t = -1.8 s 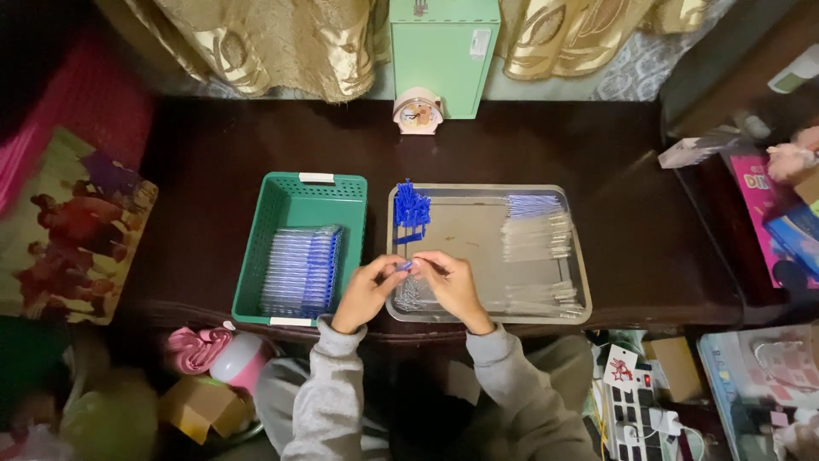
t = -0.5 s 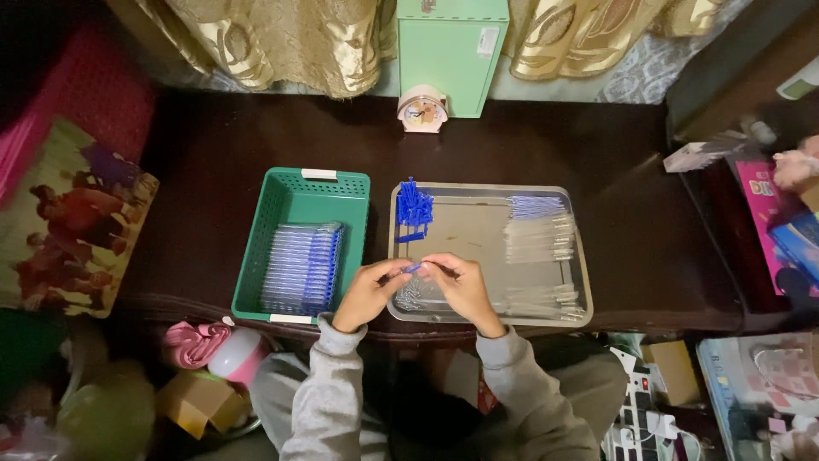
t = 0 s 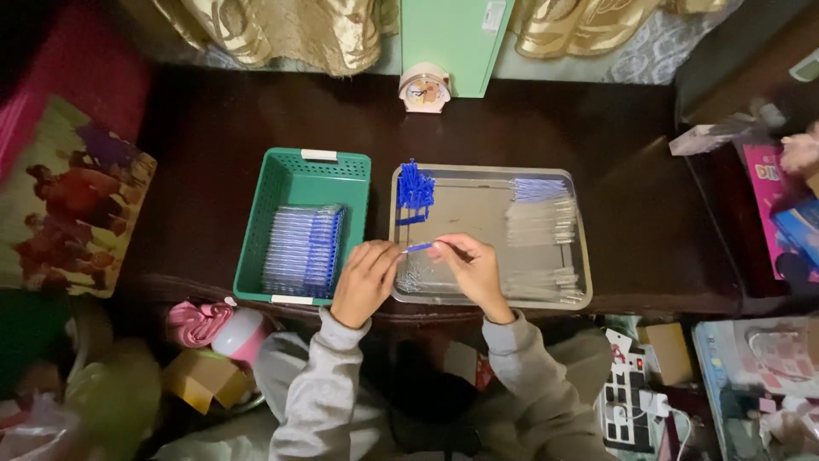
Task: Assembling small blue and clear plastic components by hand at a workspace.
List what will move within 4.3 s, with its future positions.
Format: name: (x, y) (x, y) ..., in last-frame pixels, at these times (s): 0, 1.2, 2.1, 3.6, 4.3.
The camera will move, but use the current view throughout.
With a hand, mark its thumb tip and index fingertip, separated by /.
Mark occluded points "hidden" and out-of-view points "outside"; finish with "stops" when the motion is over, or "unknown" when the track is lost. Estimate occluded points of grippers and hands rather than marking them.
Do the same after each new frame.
assembled blue and clear pen: (409, 250) (313, 246) (311, 247) hidden hidden
left hand: (401, 256)/(406, 247) (299, 250)/(305, 251) (299, 249)/(304, 249) (507, 285)/(513, 265) (530, 278)/(523, 276)
right hand: (437, 246)/(434, 242) (501, 261)/(497, 248) (515, 267)/(515, 255) (532, 259)/(533, 250) (517, 255)/(516, 247)

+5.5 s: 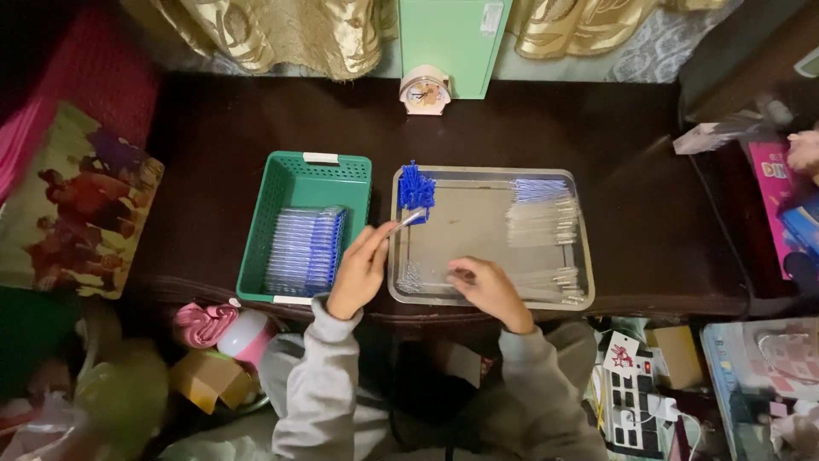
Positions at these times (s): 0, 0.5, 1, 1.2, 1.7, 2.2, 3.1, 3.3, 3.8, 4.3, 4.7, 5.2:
clear pen barrel: (406, 222) (400, 232) (409, 245) (408, 246) (412, 251) stops
left hand: (383, 245)/(398, 225) (394, 249)/(395, 238) (403, 254)/(409, 242) (402, 254)/(404, 248) (409, 258)/(400, 262) (410, 261)/(405, 262) (411, 259)/(411, 256) stops
right hand: (453, 282)/(446, 266) (421, 288)/(418, 273) (421, 286)/(419, 281) (424, 286)/(421, 281) (443, 265)/(435, 258) (441, 253)/(435, 247) (440, 252)/(431, 235) (463, 237)/(455, 223) (544, 189)/(540, 179) (545, 192)/(539, 189) (542, 180)/(539, 183) (542, 180)/(538, 182)

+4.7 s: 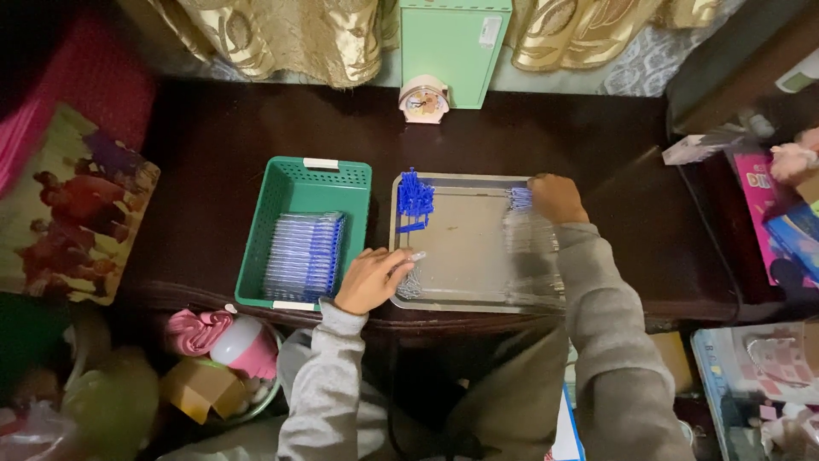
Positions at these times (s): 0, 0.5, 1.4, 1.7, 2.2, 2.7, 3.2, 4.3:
thin ink refill: hidden hidden (469, 246) (453, 253) (440, 256) (417, 254) (417, 252) hidden
right hand: (538, 189)/(534, 192) (538, 189)/(534, 191) (469, 255)/(468, 248) (456, 260)/(454, 254) (453, 264)/(449, 225) (436, 238)/(426, 220) (421, 233)/(420, 231) (460, 248)/(449, 246)

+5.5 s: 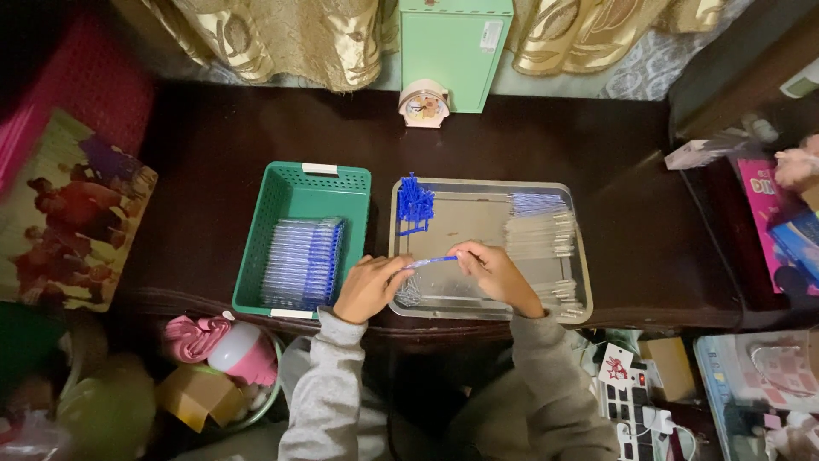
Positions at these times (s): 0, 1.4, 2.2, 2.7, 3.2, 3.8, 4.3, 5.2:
clear pen barrel: (415, 264) (399, 265) (313, 262) (312, 261) (313, 257) hidden hidden hidden
blue plastic pen plunger: (443, 259) (417, 267) (332, 262) (331, 261) hidden hidden hidden hidden
left hand: (408, 273)/(414, 264) (393, 271)/(398, 265) (313, 270)/(316, 269) (305, 267)/(309, 271) (303, 261)/(307, 264) (303, 262)/(304, 264) stops
right hand: (462, 254)/(450, 257) (449, 268)/(440, 257) (509, 278)/(512, 265) (520, 285)/(524, 272) (522, 292)/(526, 280) (526, 297)/(531, 286) stops

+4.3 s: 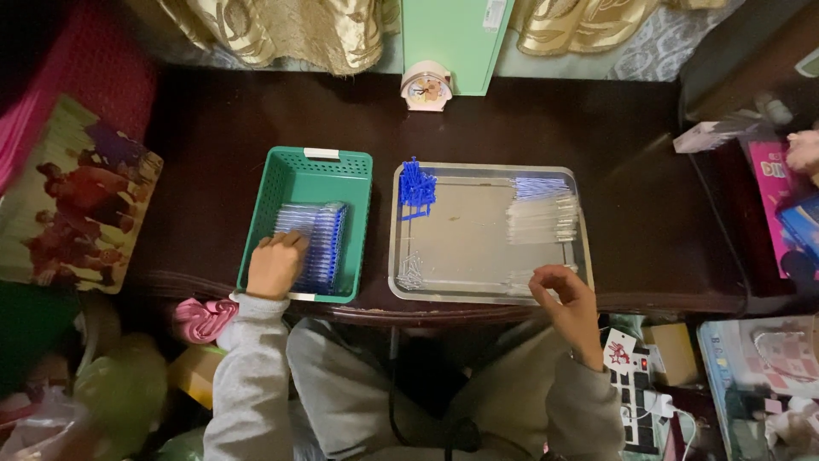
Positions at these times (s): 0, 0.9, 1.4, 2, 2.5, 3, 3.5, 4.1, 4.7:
left hand: (302, 248)/(306, 251) (304, 254)/(305, 246) (327, 249)/(306, 244) (335, 247)/(304, 244) (339, 249)/(306, 244) (339, 249)/(307, 245) (338, 247)/(307, 245) (338, 246)/(307, 246) (453, 283)/(443, 275)

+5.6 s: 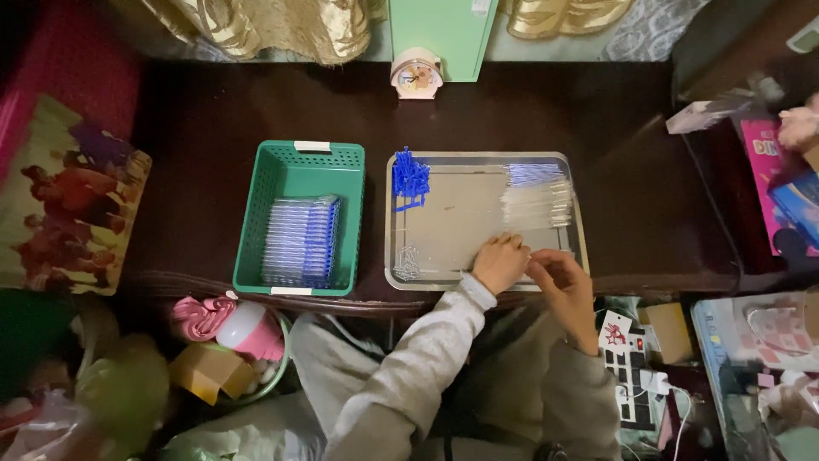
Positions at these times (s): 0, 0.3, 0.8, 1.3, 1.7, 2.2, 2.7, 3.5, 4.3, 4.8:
clear pen barrel: hidden hidden (518, 235) (399, 223) (397, 216) (395, 227) (399, 228) (400, 232) stops
left hand: (525, 257)/(521, 256) (525, 261)/(527, 259) (502, 253)/(513, 244) (397, 236)/(402, 220) (395, 231)/(401, 214) (394, 233)/(399, 224) (397, 235)/(403, 226) (400, 238)/(404, 229) (401, 240)/(405, 233) (402, 243)/(406, 236)
right hand: (530, 267)/(532, 257) (526, 266)/(528, 256) (521, 270)/(522, 260) (436, 271)/(430, 253) (419, 279)/(415, 261) (412, 280)/(411, 270) (411, 278)/(409, 269) (413, 277)/(409, 267) (422, 272)/(418, 264) (423, 272)/(420, 268)

